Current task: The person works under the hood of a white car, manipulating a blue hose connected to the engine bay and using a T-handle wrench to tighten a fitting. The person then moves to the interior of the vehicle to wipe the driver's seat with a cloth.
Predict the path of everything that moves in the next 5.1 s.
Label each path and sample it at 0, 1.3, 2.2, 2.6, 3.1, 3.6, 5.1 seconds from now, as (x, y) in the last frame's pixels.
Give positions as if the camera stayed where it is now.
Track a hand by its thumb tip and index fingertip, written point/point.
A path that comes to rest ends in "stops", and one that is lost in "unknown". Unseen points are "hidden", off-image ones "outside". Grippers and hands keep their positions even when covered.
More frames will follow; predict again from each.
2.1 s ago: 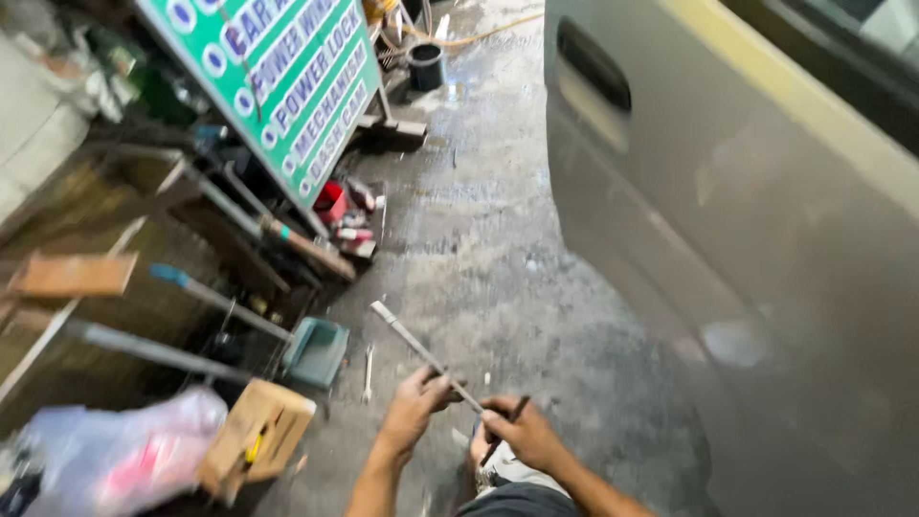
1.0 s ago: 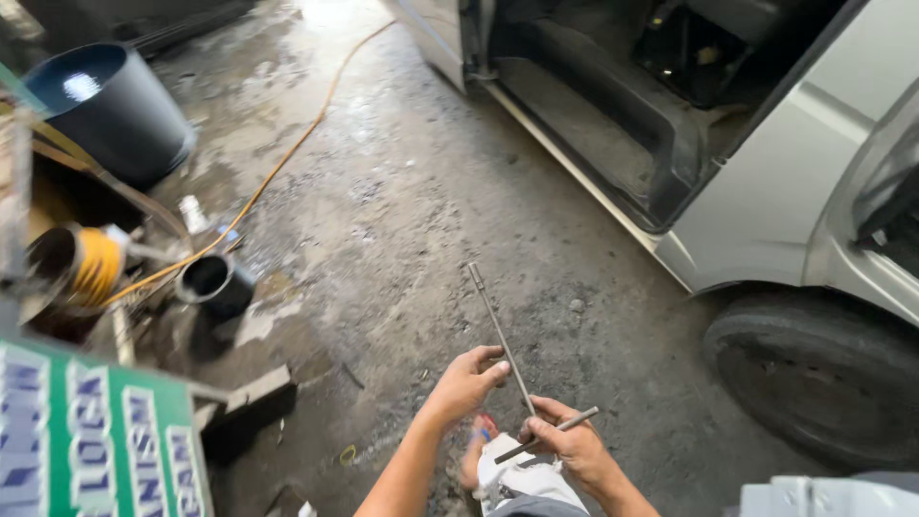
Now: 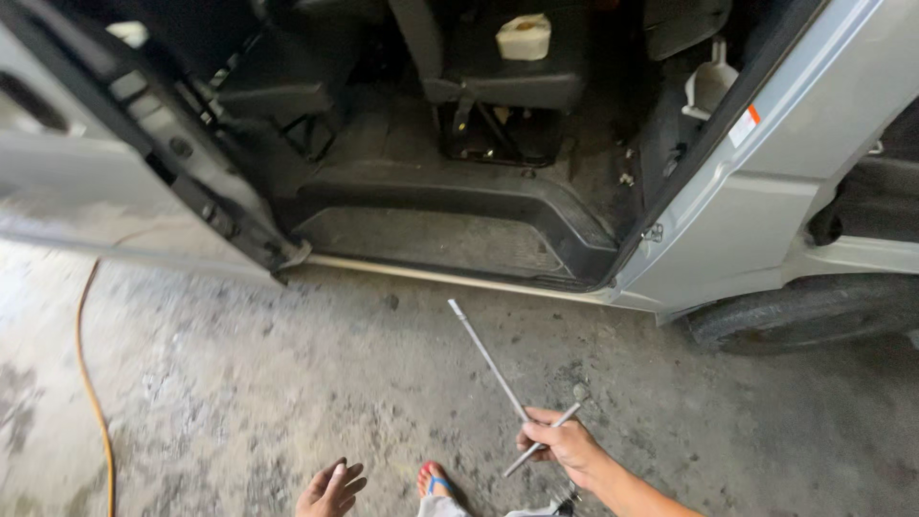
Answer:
metal T-handle wrench: (500, 376) (606, 168) stops
white paper-backed tape roll: (524, 37) (524, 37) (519, 65) outside outside (517, 41) (502, 73)
dark strip of sealing tape: hidden hidden hidden hidden hidden (549, 86) (592, 71)
left hand: (338, 456)/(342, 458) (498, 97)/(496, 99) (512, 104)/(517, 72) outside (532, 60)/(518, 8) (515, 98)/(519, 82) (544, 83)/(544, 89)
right hand: (528, 425)/(523, 411) (587, 147)/(596, 142) (539, 91)/(555, 60) (538, 4)/outside (539, 55)/(545, 1) (566, 95)/(560, 92) (547, 89)/(553, 87)

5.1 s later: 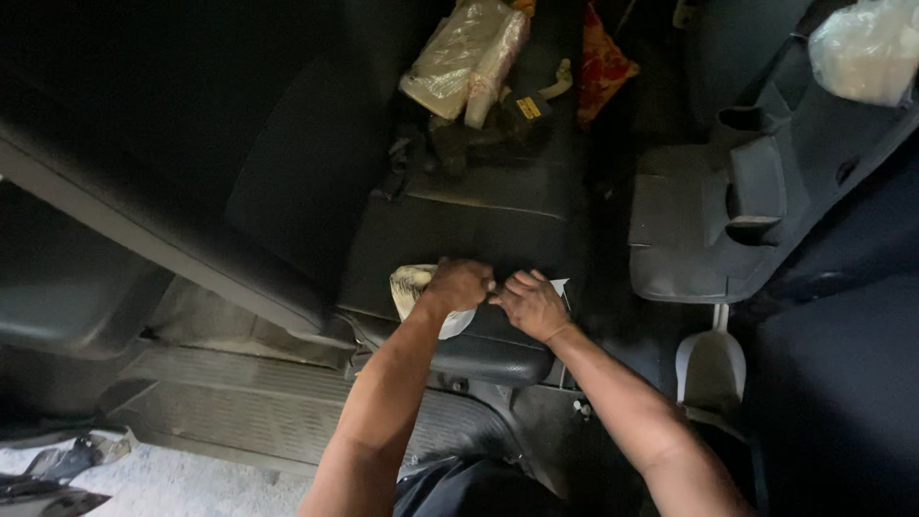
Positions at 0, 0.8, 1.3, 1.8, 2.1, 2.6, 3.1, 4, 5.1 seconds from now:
dark strip of sealing tape: (556, 290) (509, 325) (654, 490) (594, 514) outside outside outside outside outside
left hand: (490, 285)/(489, 284) (487, 301)/(485, 281) (508, 329)/(511, 320) (578, 506)/(583, 503) outside outside outside outside outside
right hand: (493, 303)/(501, 296) (522, 355)/(531, 355) (642, 498)/(638, 498) (603, 514)/(619, 492) outside outside outside outside outside

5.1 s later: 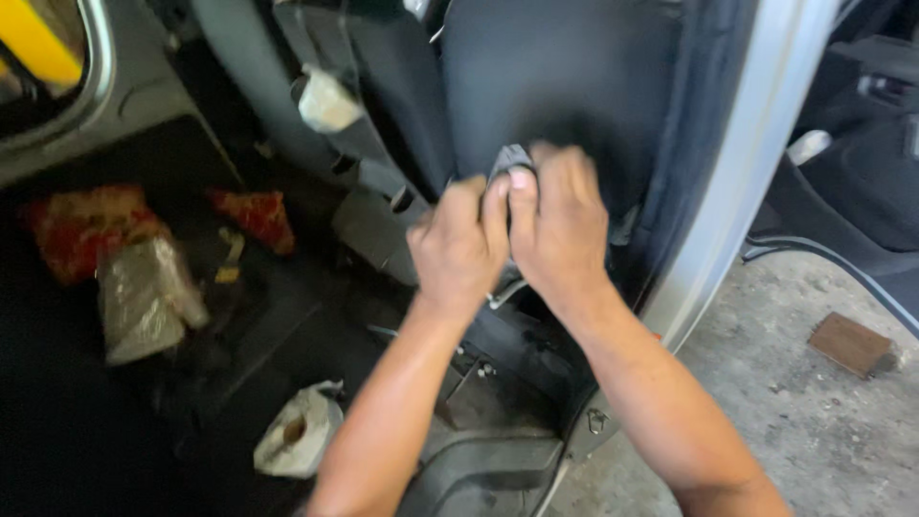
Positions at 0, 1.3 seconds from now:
dark strip of sealing tape: (511, 165) outside
left hand: (507, 181)/(488, 186) outside
right hand: (519, 174)/(539, 152) outside

